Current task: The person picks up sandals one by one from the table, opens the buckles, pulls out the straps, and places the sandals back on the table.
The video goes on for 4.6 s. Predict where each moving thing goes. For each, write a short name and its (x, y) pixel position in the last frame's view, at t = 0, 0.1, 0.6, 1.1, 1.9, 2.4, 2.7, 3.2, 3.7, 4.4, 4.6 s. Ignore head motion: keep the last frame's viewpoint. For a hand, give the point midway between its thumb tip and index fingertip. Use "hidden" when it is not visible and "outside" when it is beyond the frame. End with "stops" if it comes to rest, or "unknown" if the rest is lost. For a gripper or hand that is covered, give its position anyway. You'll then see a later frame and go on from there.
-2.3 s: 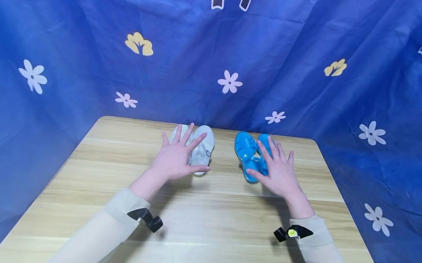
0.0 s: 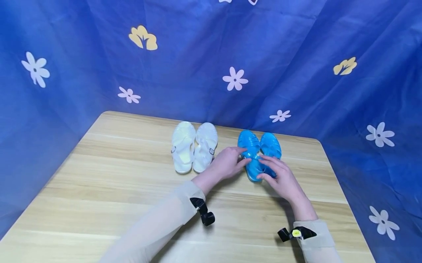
blue jelly sandal: (251, 154) (251, 154) (251, 154) (251, 154) (247, 164) (243, 174) (241, 179) stops
left hand: (238, 154) (238, 155) (237, 156) (235, 157) (228, 167) (225, 178) (222, 183) (220, 187) stops
right hand: (248, 169) (249, 170) (248, 171) (248, 171) (244, 185) (240, 199) (236, 206) (235, 209) (229, 191) (223, 190) (223, 190)

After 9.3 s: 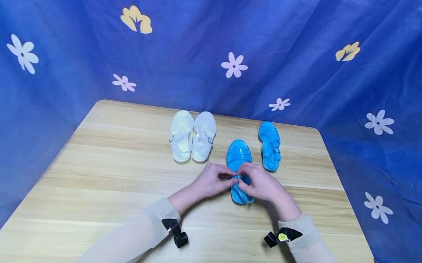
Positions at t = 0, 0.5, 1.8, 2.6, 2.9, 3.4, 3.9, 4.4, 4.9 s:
right hand: (226, 179) (228, 178) (226, 179) (227, 181) (228, 180) (232, 179) (226, 182) (234, 176) (234, 176)

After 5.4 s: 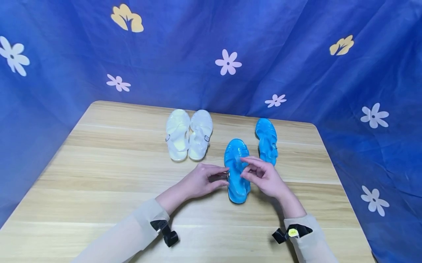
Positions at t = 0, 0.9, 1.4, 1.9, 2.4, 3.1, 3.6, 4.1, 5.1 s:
blue jelly sandal: (237, 170) (238, 170) (238, 166) (239, 154) (240, 145) stops
left hand: (218, 178) (220, 181) (221, 175) (222, 160) (222, 149) (224, 146) (227, 153) (252, 157) (259, 157)
right hand: (231, 168) (237, 184) (236, 179) (237, 163) (239, 152) (240, 149) (249, 156) (265, 154) (265, 154)

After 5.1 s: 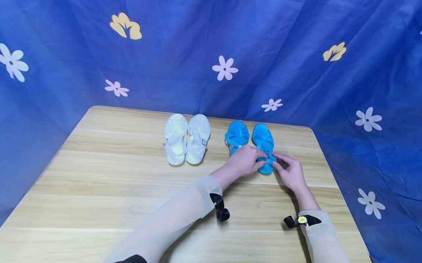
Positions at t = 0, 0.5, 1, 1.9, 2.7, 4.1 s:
blue jelly sandal: (264, 148) (265, 163) (264, 174) (264, 190) stops
left hand: (257, 160) (258, 178) (256, 194) (256, 215) (265, 202) (261, 201)
right hand: (263, 158) (264, 174) (264, 187) (264, 207) (267, 210) (263, 202)

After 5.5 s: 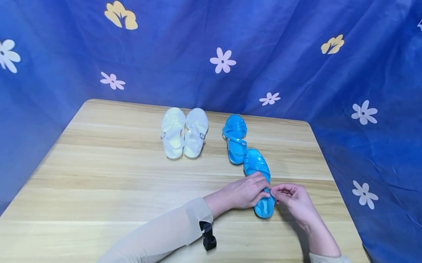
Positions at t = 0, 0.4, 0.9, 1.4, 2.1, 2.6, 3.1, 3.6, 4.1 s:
left hand: (260, 193) (260, 193) (259, 191) (255, 190) (251, 191) (257, 188) (254, 186) (251, 191) (251, 192)
right hand: (261, 193) (260, 193) (258, 194) (255, 195) (253, 198) (257, 196) (254, 192) stops

